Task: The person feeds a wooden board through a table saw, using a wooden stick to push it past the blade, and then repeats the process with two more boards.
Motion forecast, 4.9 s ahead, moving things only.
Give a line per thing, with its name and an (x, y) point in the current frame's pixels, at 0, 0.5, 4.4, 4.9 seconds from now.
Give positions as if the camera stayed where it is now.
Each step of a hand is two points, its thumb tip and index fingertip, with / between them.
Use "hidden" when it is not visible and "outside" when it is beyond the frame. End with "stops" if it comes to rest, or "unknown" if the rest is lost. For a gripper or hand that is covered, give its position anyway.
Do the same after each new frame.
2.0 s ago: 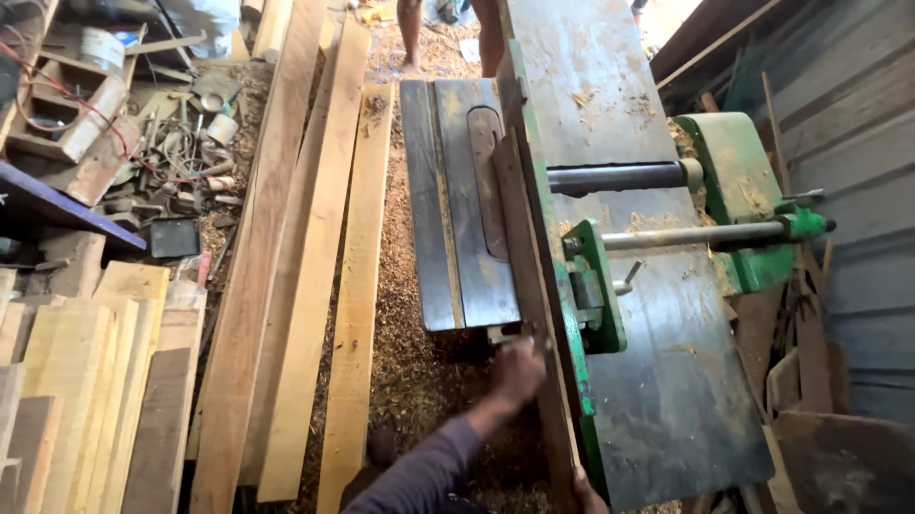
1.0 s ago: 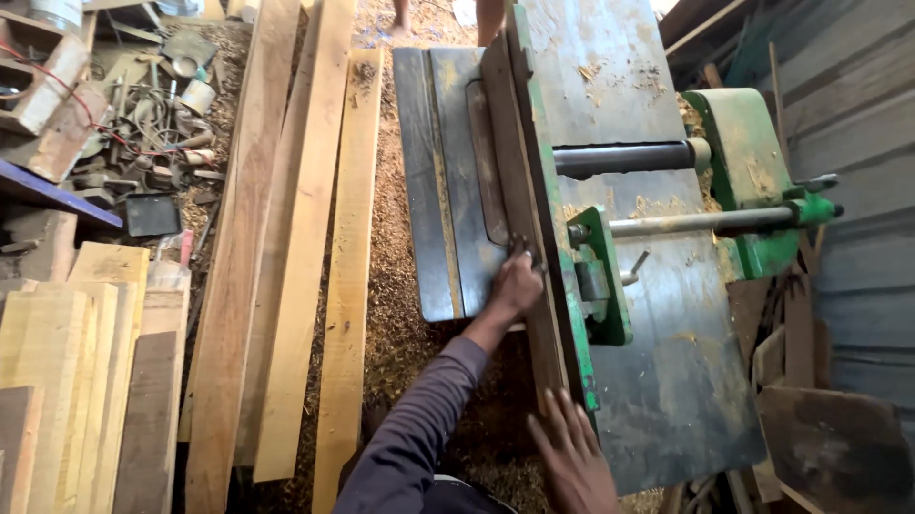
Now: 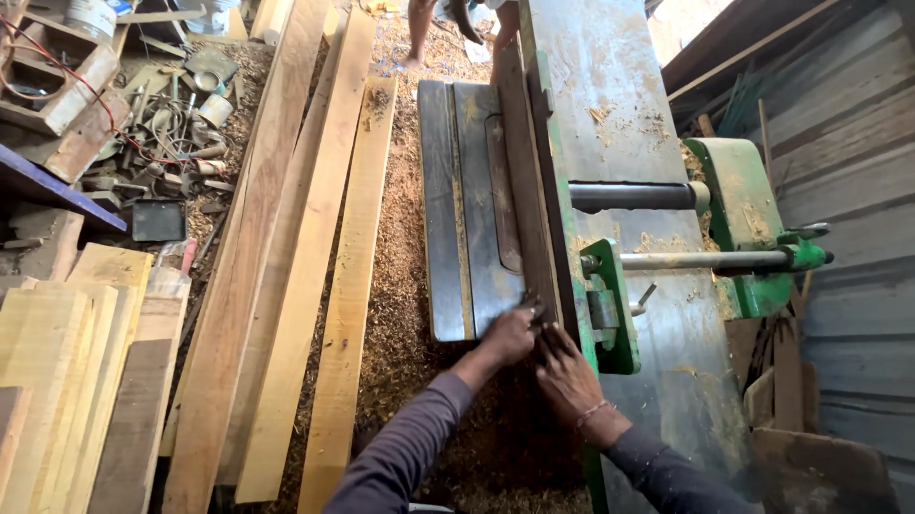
dark brown wooden board: (528, 186) (530, 183) (361, 48) (361, 48)
small wooden push stick: (530, 303) (527, 279) hidden hidden
left hand: (537, 327)/(541, 316) (550, 336)/(540, 278) unknown
right hand: (550, 379)/(547, 360) (587, 382)/(603, 366) (596, 373)/(602, 365) (584, 421)/(598, 409)

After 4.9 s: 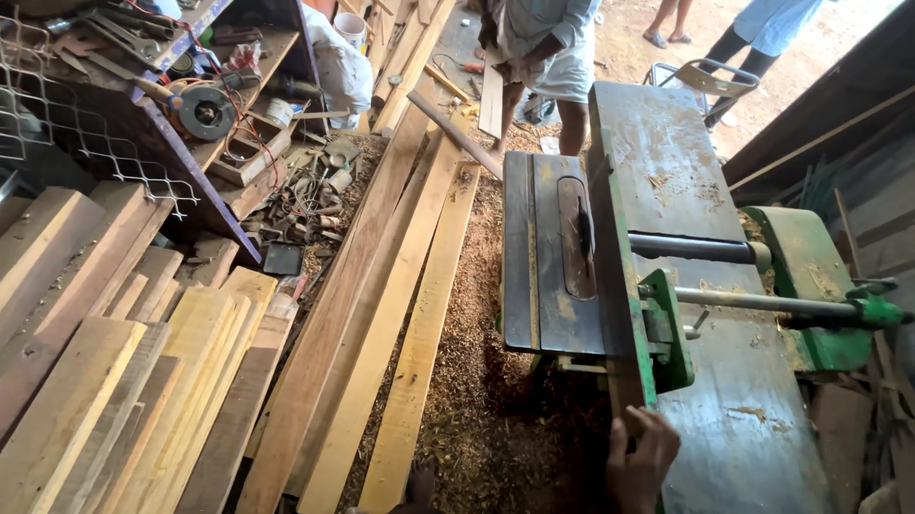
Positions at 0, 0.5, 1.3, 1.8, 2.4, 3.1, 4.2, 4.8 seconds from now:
green metal saw fence: (629, 278) (629, 278) (629, 278) (629, 278) (629, 278) (606, 287) (598, 279) (622, 274)
right hand: (620, 422)/(633, 413) (572, 432)/(583, 428) (521, 433)/(525, 439) (527, 442)/(532, 446) (569, 440)/(570, 440) (865, 307)/(854, 311) (842, 267)/(856, 277) (855, 300)/(884, 299)

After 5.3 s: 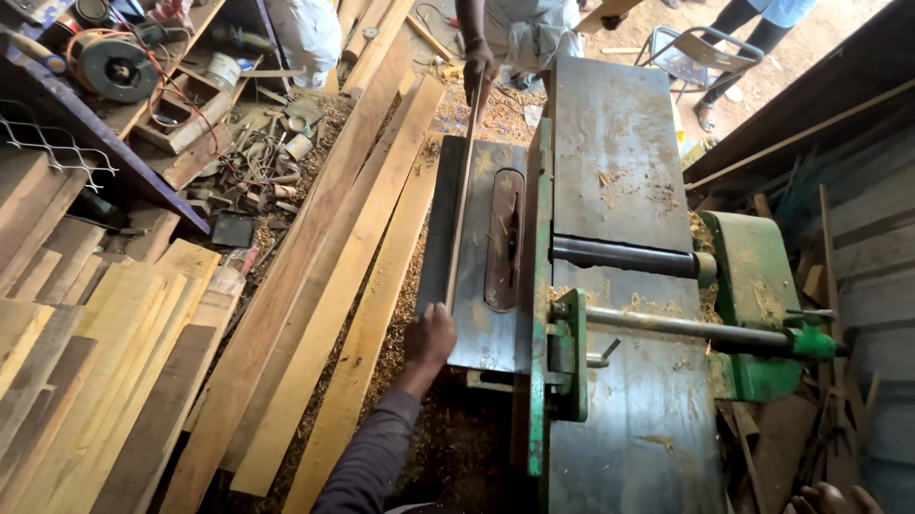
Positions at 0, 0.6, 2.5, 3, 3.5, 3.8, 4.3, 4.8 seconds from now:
dark brown wooden board: (463, 193) (440, 314) hidden hidden (417, 461) (419, 439) (425, 319) (421, 302)
left hand: (444, 316)/(440, 317) (442, 498)/(428, 453) outside/(403, 486) (405, 500)/(402, 488) (424, 484)/(427, 467) (433, 420)/(425, 397) (412, 473)/(400, 444) (412, 443)/(408, 444)

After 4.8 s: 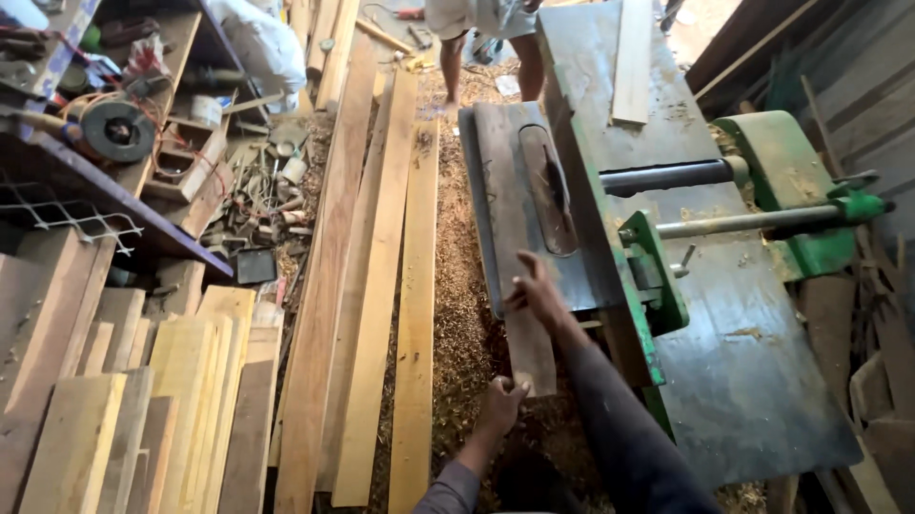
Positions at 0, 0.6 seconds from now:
right hand: (518, 287)/(522, 262) (528, 401)/(534, 381)

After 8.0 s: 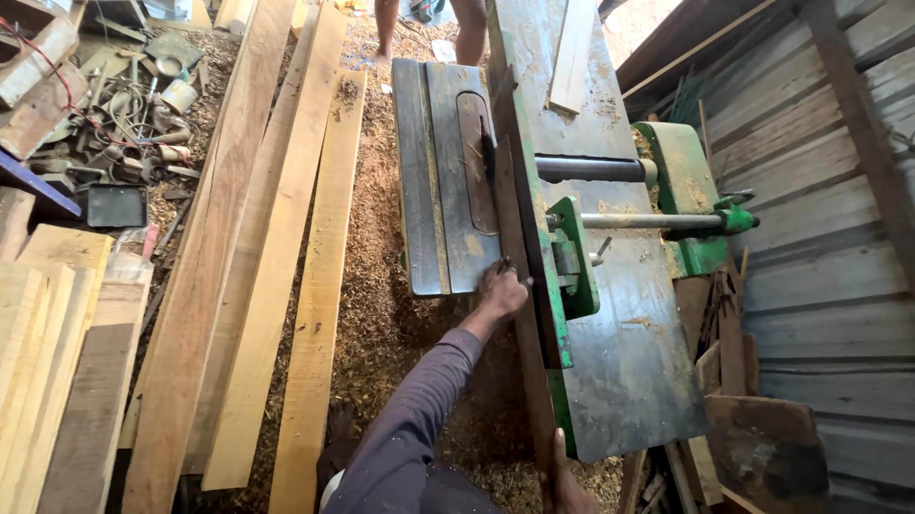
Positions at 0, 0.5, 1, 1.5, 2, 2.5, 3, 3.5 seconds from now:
dark brown wooden board: (526, 307) (523, 293) (519, 286) (515, 280) (515, 266) stops
small wooden push stick: (506, 266) (503, 259) (511, 293) (506, 277) (504, 269) stops
left hand: (533, 279)/(510, 265) (526, 269)/(508, 252) (525, 305)/(514, 287) (521, 297)/(514, 281) (523, 300)/(518, 288) (520, 287)/(516, 281) (519, 281)/(518, 274) (520, 289)/(515, 268)

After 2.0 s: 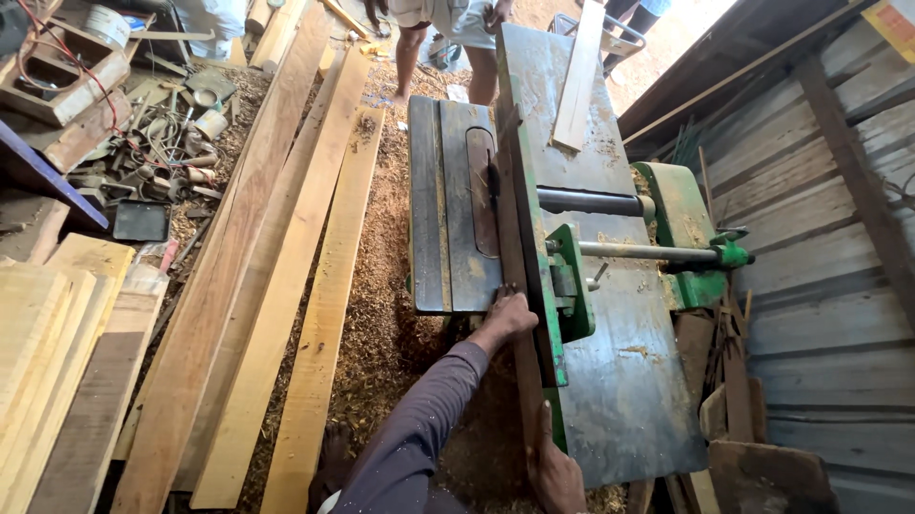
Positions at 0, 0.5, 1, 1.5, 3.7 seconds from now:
left hand: (527, 318)/(523, 308) (525, 307)/(522, 303) (524, 300)/(524, 294) (525, 309)/(521, 290) (538, 349)/(521, 274)
right hand: (532, 450)/(557, 404) (531, 447)/(554, 401) (534, 442)/(551, 418) (540, 435)/(551, 422) unknown

